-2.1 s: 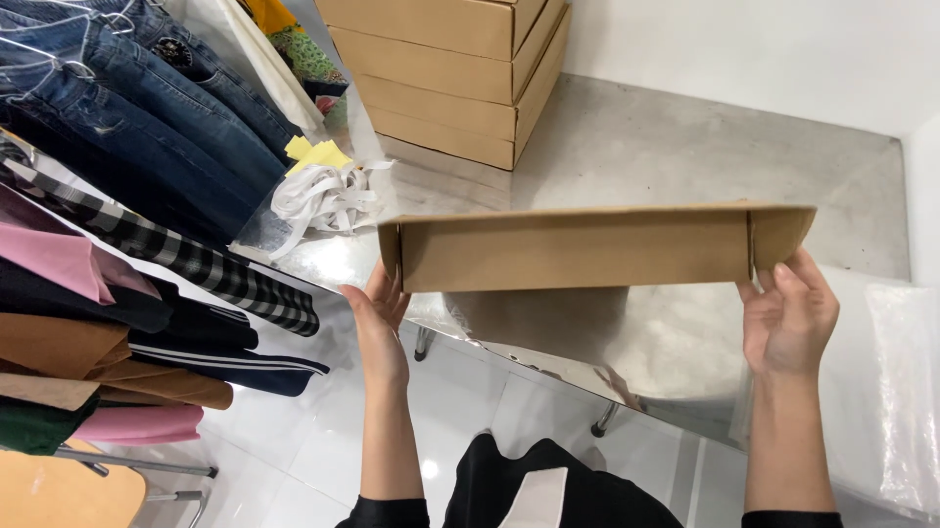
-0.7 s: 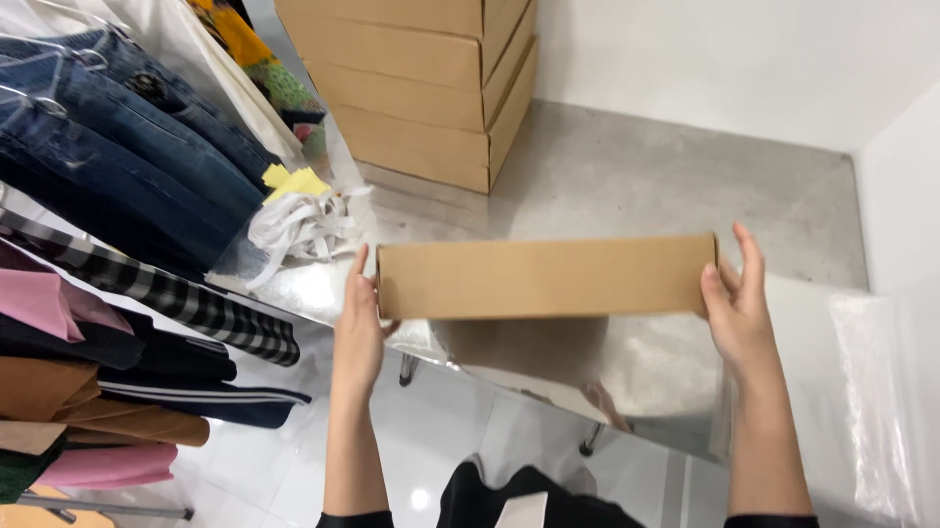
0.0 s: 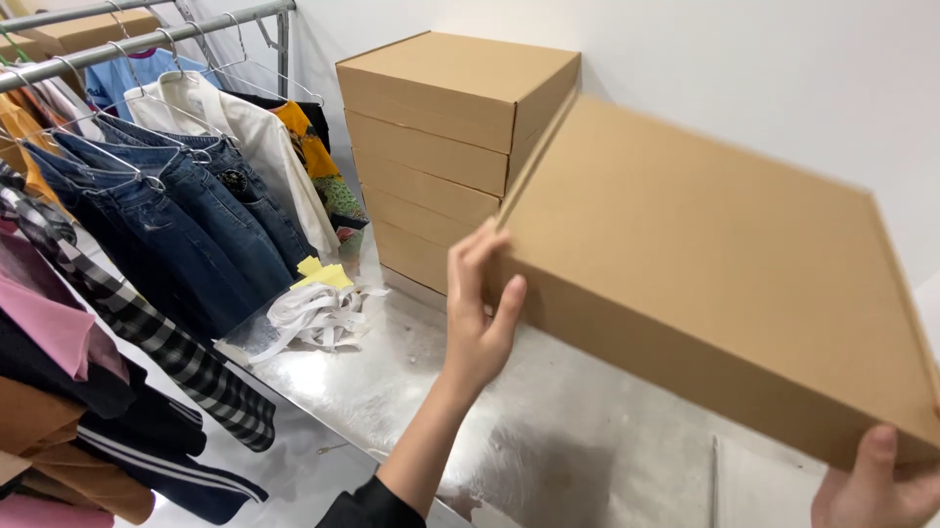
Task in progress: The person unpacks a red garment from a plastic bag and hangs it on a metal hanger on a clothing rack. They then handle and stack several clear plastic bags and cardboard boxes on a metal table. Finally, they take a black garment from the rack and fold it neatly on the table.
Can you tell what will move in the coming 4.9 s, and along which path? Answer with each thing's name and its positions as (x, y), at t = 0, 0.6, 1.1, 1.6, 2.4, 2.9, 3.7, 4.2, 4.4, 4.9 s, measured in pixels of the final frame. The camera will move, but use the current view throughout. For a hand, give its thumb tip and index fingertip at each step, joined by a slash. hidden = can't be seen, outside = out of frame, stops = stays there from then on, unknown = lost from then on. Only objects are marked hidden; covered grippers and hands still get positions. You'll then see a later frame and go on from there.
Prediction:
brown cardboard box: (705, 271) (426, 48) (421, 42) (421, 42) hidden hidden hidden hidden hidden hidden
stack of clear plastic bags: (767, 491) (767, 491) (767, 491) (767, 491) (767, 491) outside (695, 486) (616, 457) (619, 458) (610, 457)
left hand: (514, 278)/(503, 237) (349, 83)/(296, 45) (412, 109)/(400, 72) (437, 146)/(411, 103) outside outside (657, 480)/(634, 457) (571, 434)/(558, 400) (575, 433)/(559, 396) (572, 436)/(553, 403)
right hand: (878, 433)/(935, 405) (503, 130)/(536, 90) (468, 140)/(479, 104) (534, 285)/(547, 265) outside outside outside (670, 499)/(680, 520) (661, 501)/(671, 521) (626, 477)/(669, 480)

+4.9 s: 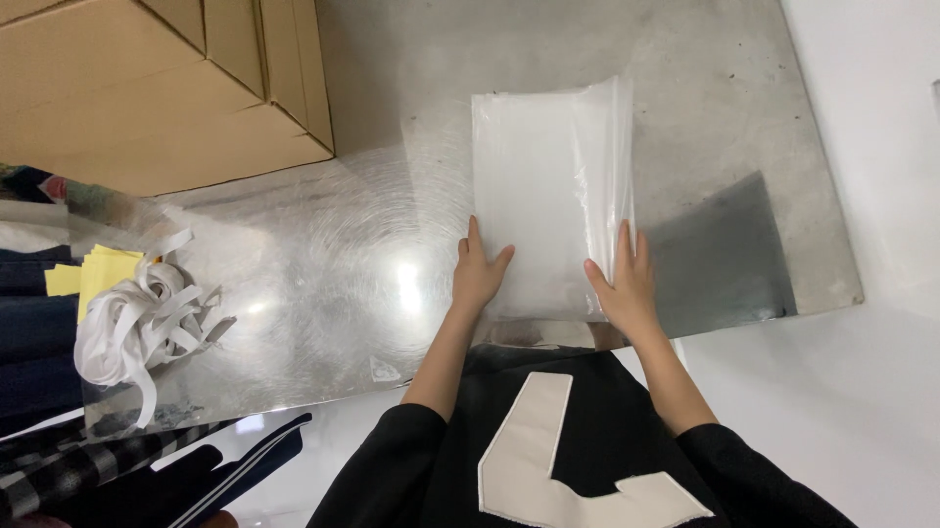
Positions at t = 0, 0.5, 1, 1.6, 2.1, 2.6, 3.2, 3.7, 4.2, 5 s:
stack of clear plastic bags: (551, 202) (552, 200) (424, 87) (411, 73) stops
left hand: (511, 247)/(470, 221) (495, 272)/(467, 263) (329, 175)/(354, 183) (349, 154)/(368, 161) (354, 204)/(358, 188) (405, 281)/(402, 254) (455, 354)/(425, 322) (445, 351)/(422, 322) (443, 346)/(425, 315) (447, 359)/(426, 327)
right hand: (587, 259)/(627, 223) (592, 272)/(612, 245) (462, 125)/(472, 107) (429, 180)/(422, 178) (440, 216)/(433, 195) (466, 264)/(457, 244) (505, 352)/(513, 310) (538, 338)/(547, 296) (535, 331)/(539, 294) (536, 339)/(527, 308)

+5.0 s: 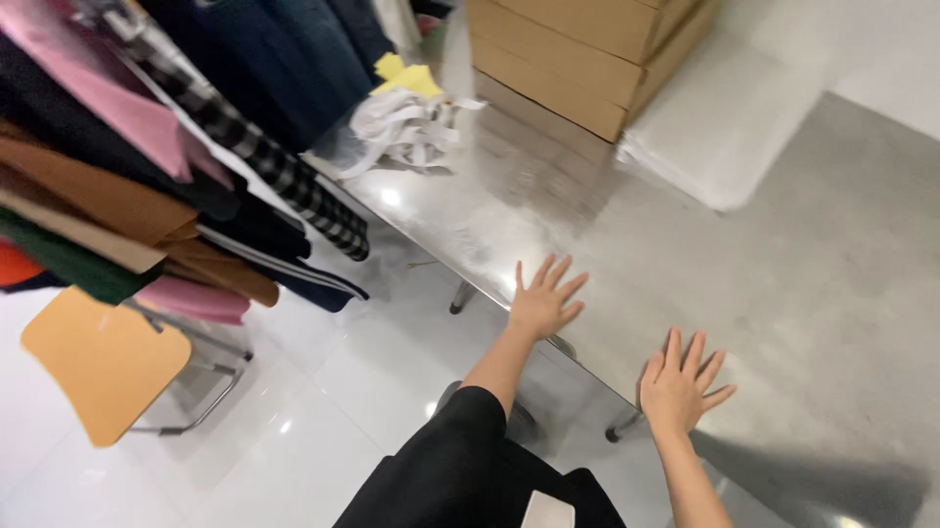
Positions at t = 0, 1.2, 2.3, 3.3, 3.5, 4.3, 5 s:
black printed T-shirt: (132, 154) (132, 154) (168, 158) (179, 145) (180, 146) (188, 164) (210, 181)
left hand: (584, 303)/(586, 272) (52, 67)/(37, 44) outside (23, 57)/(17, 64) outside/(2, 55) (27, 55)/(32, 59) (37, 69)/(49, 75)
right hand: (662, 355)/(673, 331) (124, 87)/(116, 65) outside outside outside outside outside

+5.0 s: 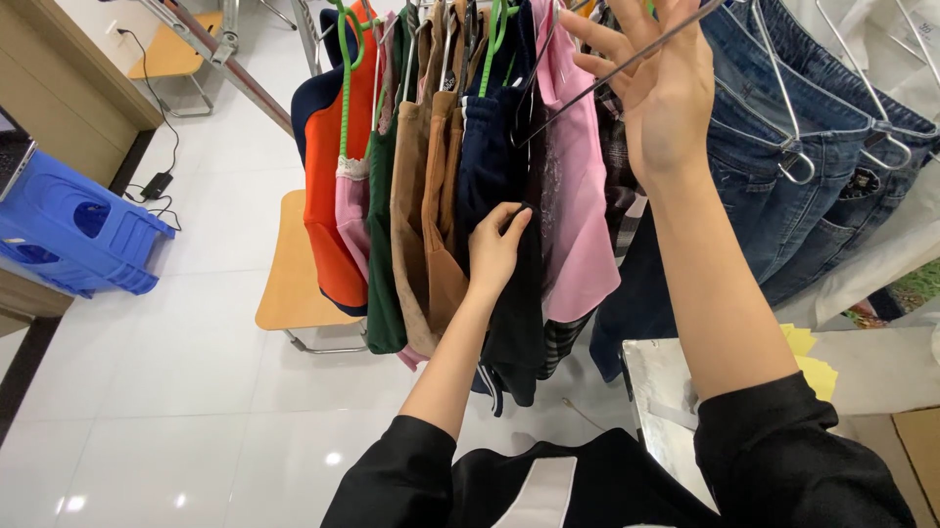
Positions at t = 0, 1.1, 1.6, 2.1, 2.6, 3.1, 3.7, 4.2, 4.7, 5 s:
black printed T-shirt: (520, 301) (599, 458) outside outside outside outside outside outside outside outside
metal wire hanger: (602, 70) (536, 196) hidden hidden hidden hidden hidden hidden hidden hidden
left hand: (526, 211)/(526, 212) (628, 390)/(616, 390) outside outside outside outside outside outside outside outside
right hand: (678, 2)/outside (606, 436)/(639, 432) outside outside outside unknown

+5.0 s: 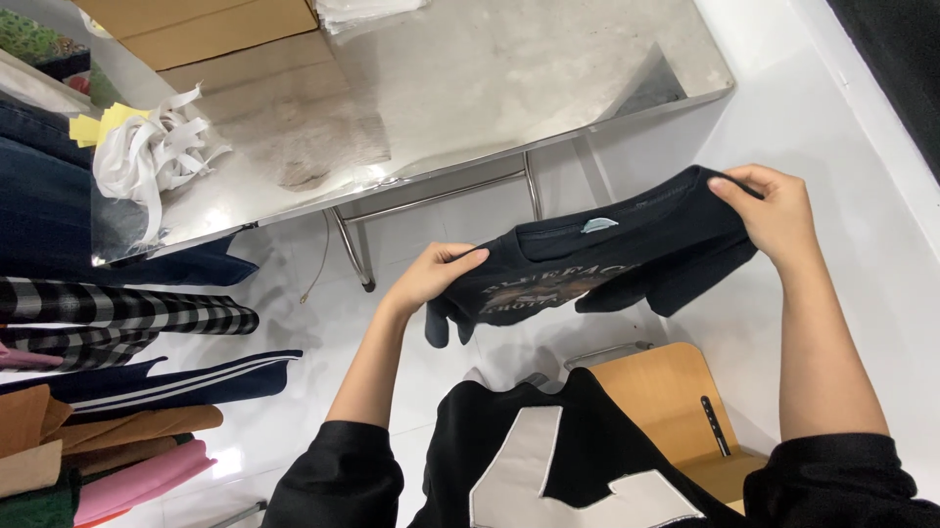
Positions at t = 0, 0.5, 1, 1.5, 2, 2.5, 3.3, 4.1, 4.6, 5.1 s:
black printed T-shirt: (595, 261) (591, 254) (585, 261) (592, 258) (605, 259) (652, 246) (685, 262) (729, 262) (727, 271) (738, 218)
left hand: (487, 253)/(480, 279) (533, 214)/(533, 214) (603, 221)/(606, 201) (606, 238)/(613, 209) (621, 220)/(637, 195) (579, 228)/(602, 229) (634, 247)/(629, 238) (588, 266)/(587, 264) (585, 224)/(585, 221) (591, 204)/(590, 199)
right hand: (712, 182)/(713, 184) (662, 201)/(654, 208) (616, 206)/(613, 226) (623, 203)/(621, 219) (631, 187)/(649, 195) (663, 187)/(687, 190) (708, 196)/(733, 199) (840, 194)/(867, 216) (892, 248)/(905, 233) outside

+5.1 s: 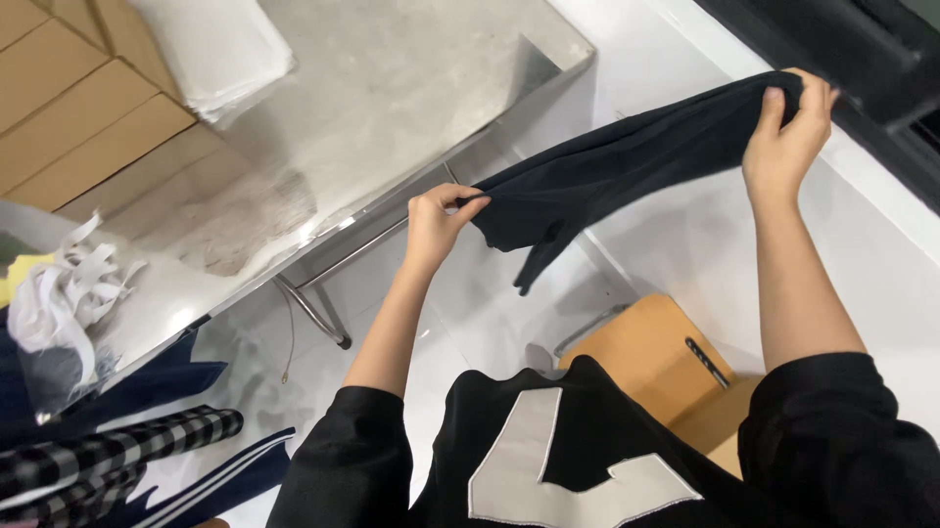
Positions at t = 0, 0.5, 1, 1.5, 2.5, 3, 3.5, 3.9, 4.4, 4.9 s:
black printed T-shirt: (617, 169) (514, 151) (402, 60) outside (396, 20) (390, 1) outside (393, 2) (416, 22) (427, 21)
left hand: (485, 200)/(483, 196) (339, 176)/(344, 176) (166, 71)/(174, 65) outside (269, 7)/(257, 17) (290, 14)/(271, 3) (292, 16)/outside (336, 27)/(285, 67) (381, 78)/(356, 62) (377, 77)/(384, 69)
right hand: (777, 92)/(779, 73) (596, 0)/(642, 6) outside outside outside outside (305, 27)/(293, 35) (304, 0)/outside outside outside

